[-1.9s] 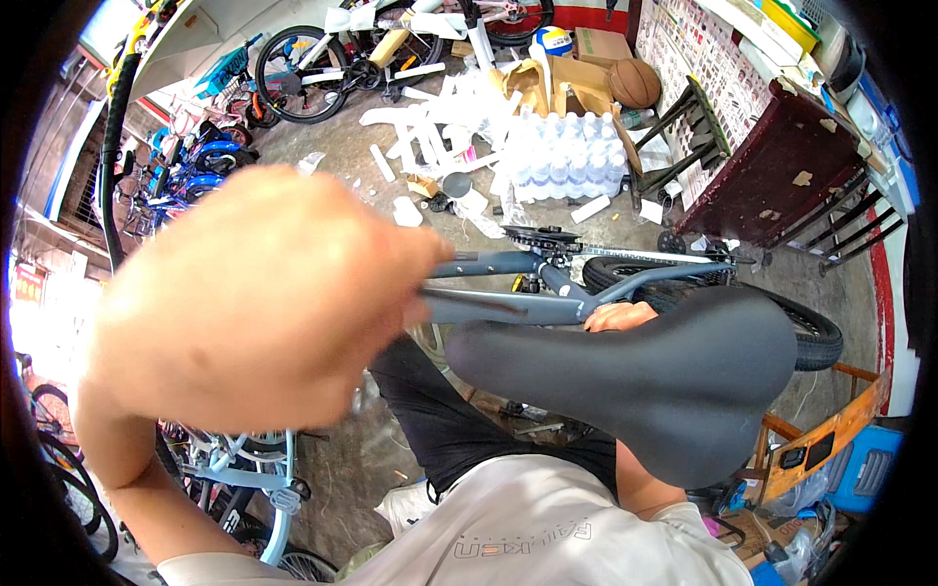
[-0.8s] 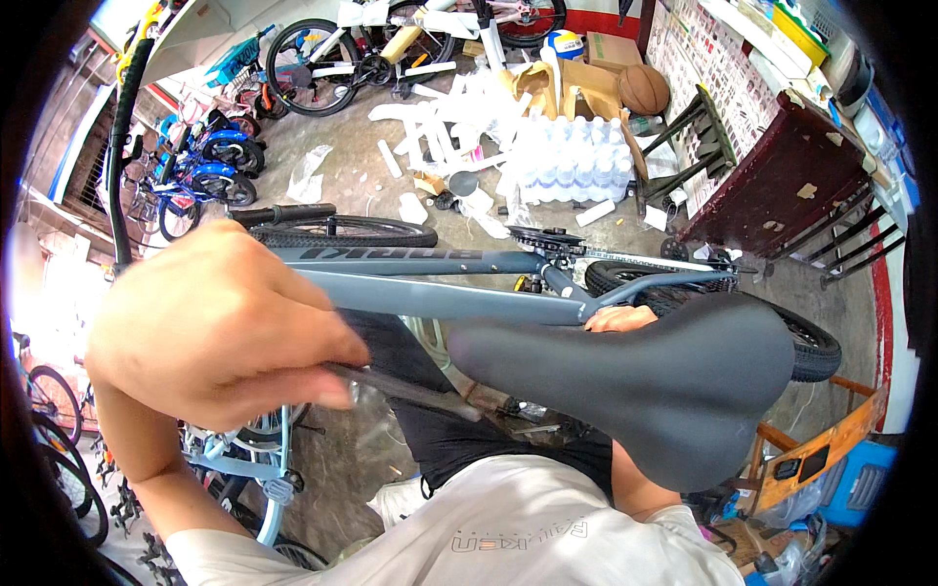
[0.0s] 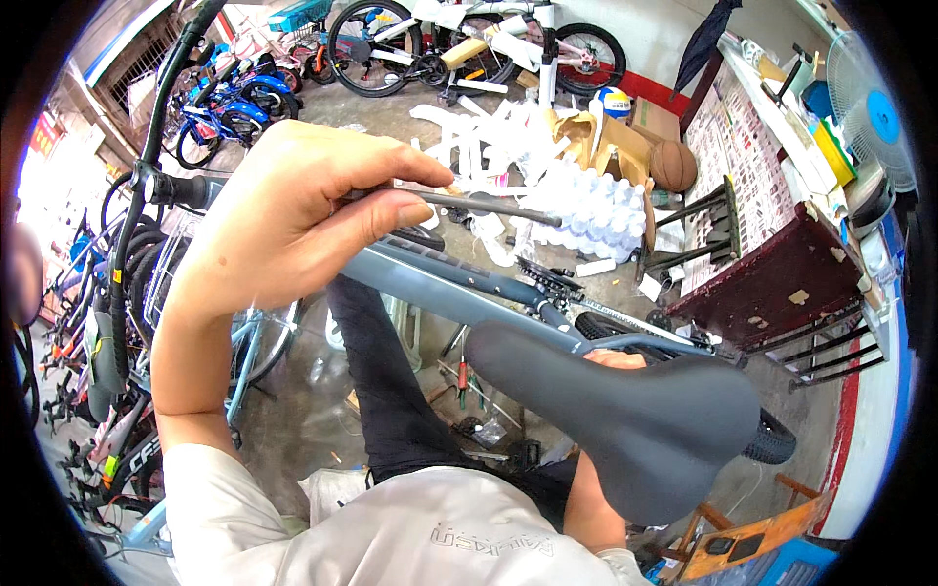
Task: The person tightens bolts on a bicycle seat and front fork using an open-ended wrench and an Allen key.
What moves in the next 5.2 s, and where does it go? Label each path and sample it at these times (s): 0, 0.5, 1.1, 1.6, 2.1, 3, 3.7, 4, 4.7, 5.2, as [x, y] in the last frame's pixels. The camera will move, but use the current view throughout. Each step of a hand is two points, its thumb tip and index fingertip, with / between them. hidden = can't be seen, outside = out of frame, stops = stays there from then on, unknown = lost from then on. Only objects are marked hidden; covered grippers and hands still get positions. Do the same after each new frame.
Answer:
metal open-ended wrench: [457, 202] [486, 231] [473, 271] [473, 298] [575, 333] [594, 345] [591, 338] [604, 355] stops
left hand: [409, 215]/[430, 176] [442, 251]/[467, 208] [429, 291]/[468, 236] [429, 320]/[454, 280] [539, 338]/[573, 319] [578, 352]/[567, 328] [572, 321]/[565, 305] [559, 323]/[545, 313] [595, 342]/[594, 330] [561, 325]/[553, 312]
right hand: [689, 432]/[668, 401] [686, 435]/[665, 406] [681, 432]/[659, 406] [676, 430]/[652, 408] [643, 395]/[614, 384] [631, 369]/[615, 356] [617, 365]/[620, 346] [604, 367]/[610, 347] [610, 360]/[617, 338] [597, 361]/[605, 339]

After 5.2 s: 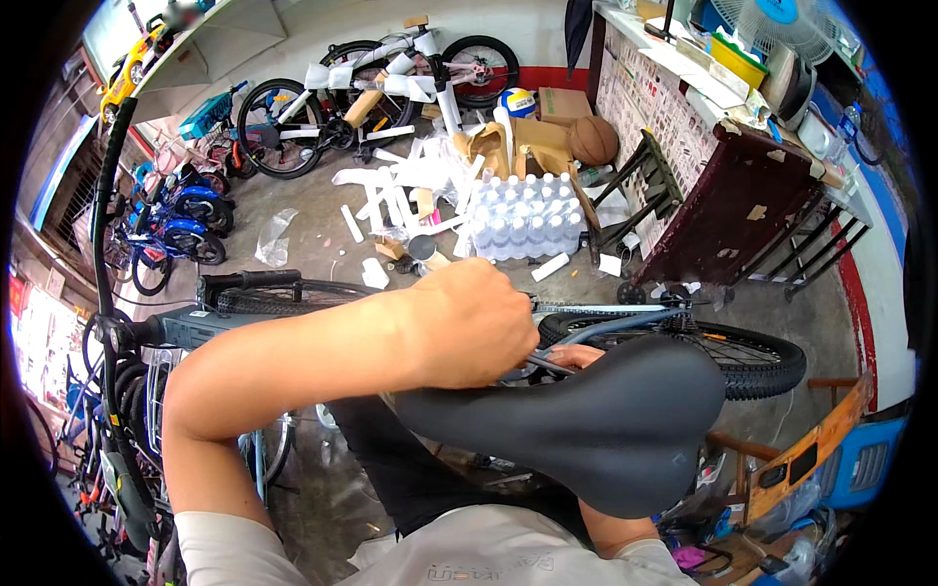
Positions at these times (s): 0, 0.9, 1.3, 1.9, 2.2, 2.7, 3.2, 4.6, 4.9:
metal open-ended wrench: [545, 363] [537, 340] [549, 371] [542, 363] [546, 352] [554, 369] [540, 361] [538, 357] [520, 349]
left hand: [493, 352]/[482, 343] [520, 321]/[522, 311] [500, 356]/[495, 341] [519, 349]/[522, 339] [535, 339]/[536, 325] [500, 363]/[491, 345] [524, 340]/[518, 330] [538, 346]/[538, 331] [504, 339]/[491, 325]

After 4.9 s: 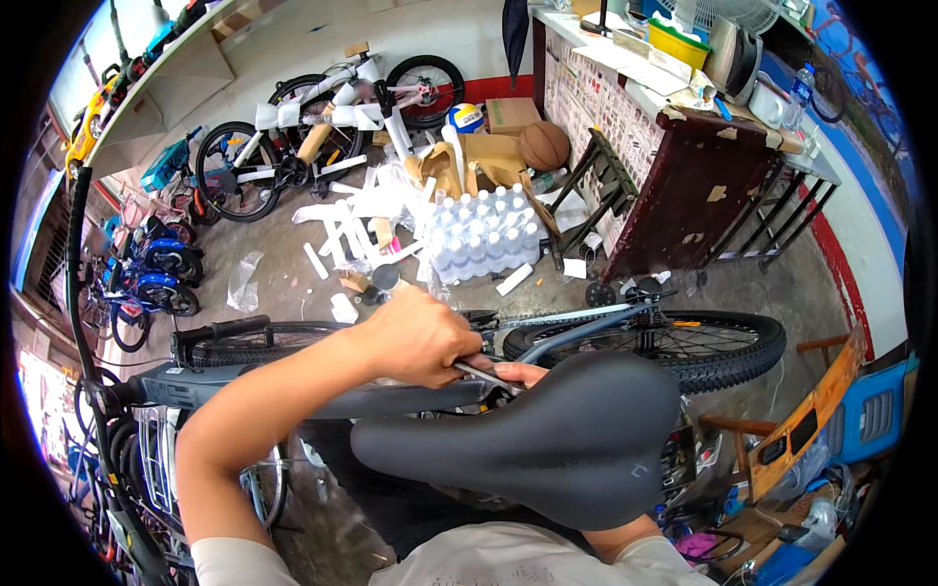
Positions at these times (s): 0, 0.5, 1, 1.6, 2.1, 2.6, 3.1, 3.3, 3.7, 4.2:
metal open-ended wrench: [481, 374] [504, 395] [511, 371] [510, 398] [500, 406] [489, 381] [489, 392] [489, 401] [469, 396] [495, 371]
left hand: [463, 366]/[448, 353] [469, 407]/[453, 382] [489, 367]/[481, 350] [458, 406]/[441, 389] [460, 415]/[435, 398] [477, 387]/[454, 365] [463, 410]/[432, 387] [459, 415]/[435, 399] [448, 410]/[456, 392] [497, 369]/[470, 350]

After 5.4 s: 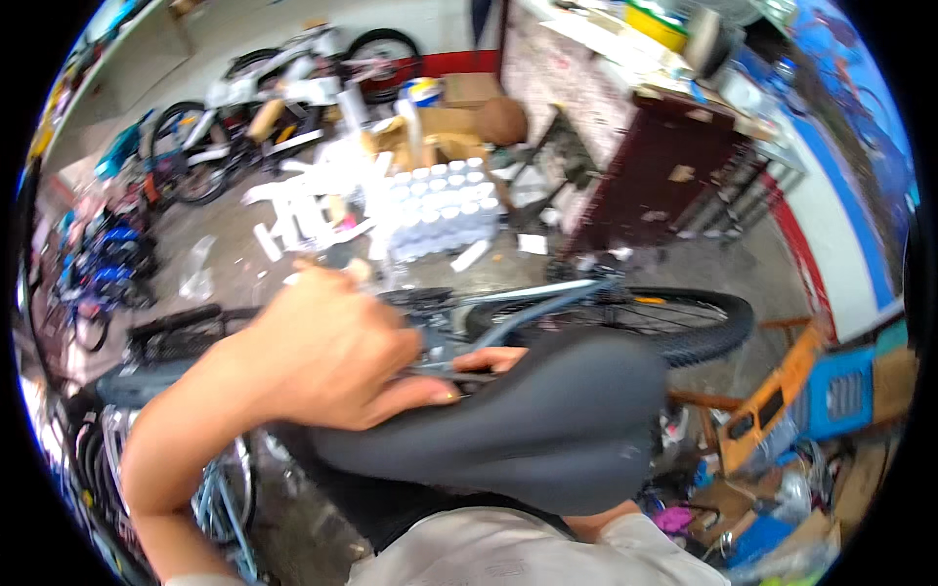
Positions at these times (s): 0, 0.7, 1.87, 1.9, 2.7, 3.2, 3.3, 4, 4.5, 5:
metal open-ended wrench: [451, 375] hidden [532, 312] [535, 316] [479, 371] hidden hidden hidden [482, 362] [485, 386]
left hand: [429, 398]/[362, 369] [514, 334]/[502, 301] [513, 306]/[503, 288] [512, 311]/[508, 291] [467, 354]/[421, 357] [411, 288]/[374, 295] [424, 290]/[376, 296] [489, 342]/[419, 345] [474, 327]/[437, 343] [461, 361]/[405, 356]
right hand: [456, 423]/[444, 396] [440, 415]/[427, 393] [493, 412]/[479, 387] [491, 413]/[477, 388] [471, 427]/[458, 401] [465, 432]/[456, 403] [468, 441]/[458, 413] [524, 418]/[507, 393] [544, 371]/[526, 348] [555, 384]/[538, 362]

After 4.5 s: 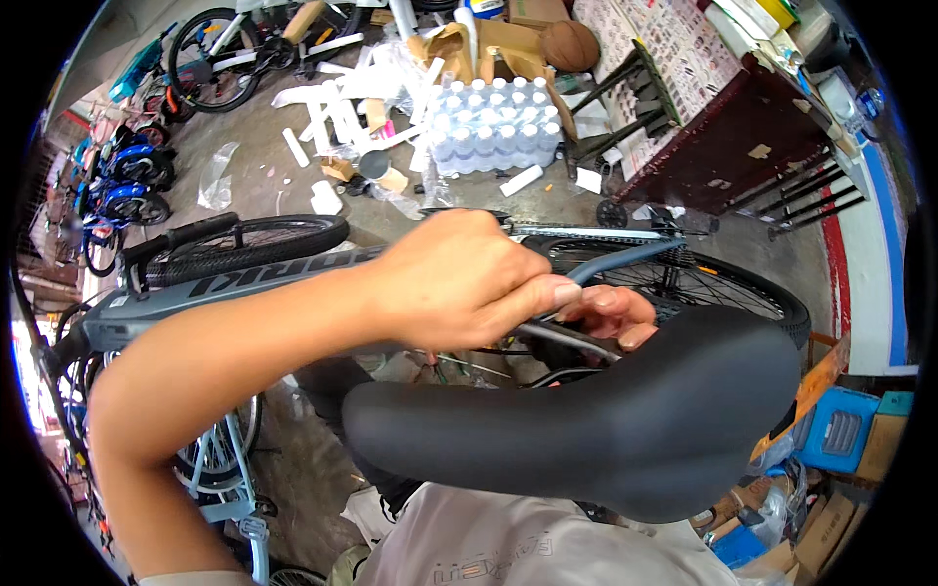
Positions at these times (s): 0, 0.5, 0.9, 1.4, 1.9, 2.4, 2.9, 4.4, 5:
metal open-ended wrench: [560, 337] [571, 378] hidden hidden hidden [606, 383] [590, 356] [592, 373] [554, 324]
left hand: [559, 291]/[503, 302] [542, 338]/[468, 324] [560, 373]/[486, 362] [590, 412]/[536, 397] [591, 397]/[537, 386] [574, 384]/[499, 341] [547, 363]/[523, 318] [563, 342]/[502, 355] [551, 304]/[466, 291]
right hand: [624, 354]/[611, 324] [636, 375]/[625, 346] [621, 374]/[610, 349] [598, 389]/[590, 363] [608, 402]/[609, 378] [641, 367]/[647, 358] [657, 339]/[644, 317] [612, 381]/[624, 377] [648, 386]/[647, 345]

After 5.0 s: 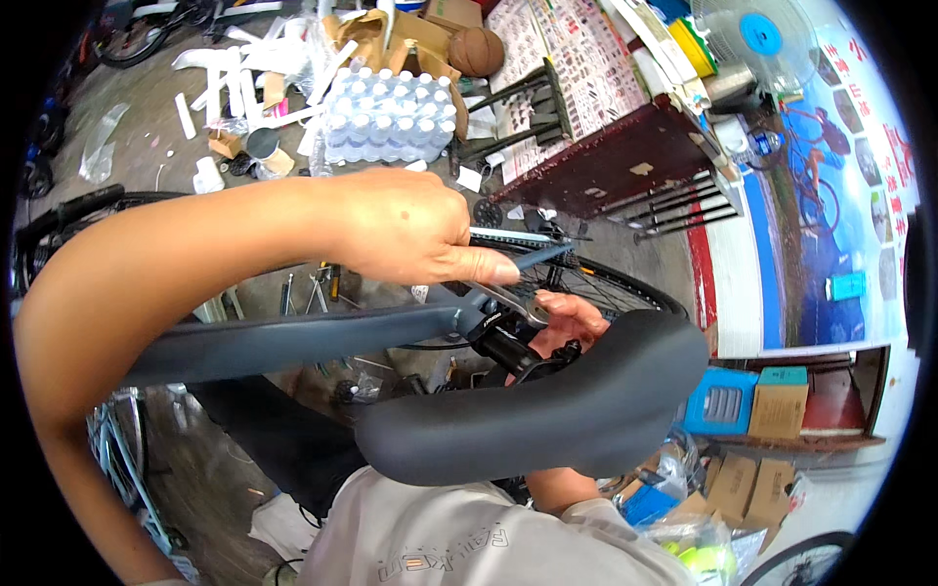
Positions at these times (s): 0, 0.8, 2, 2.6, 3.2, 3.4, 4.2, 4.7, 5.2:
metal open-ended wrench: [501, 297] [539, 312] [497, 289] [494, 294] [505, 281] [505, 284] [510, 248] [514, 224] hidden
left hand: [501, 279]/[407, 270] [488, 285]/[493, 279] [504, 259]/[423, 279] [505, 259]/[473, 267] [510, 238]/[441, 237] [507, 251]/[438, 249] [505, 208]/[455, 211] [536, 199]/[457, 184] [566, 219]/[508, 181]
right hand: [582, 346]/[574, 314] [589, 346]/[584, 312] [557, 317]/[540, 285] [530, 302]/[514, 277] [540, 307]/[512, 275] [541, 311]/[516, 278] [549, 289]/[535, 263] stops

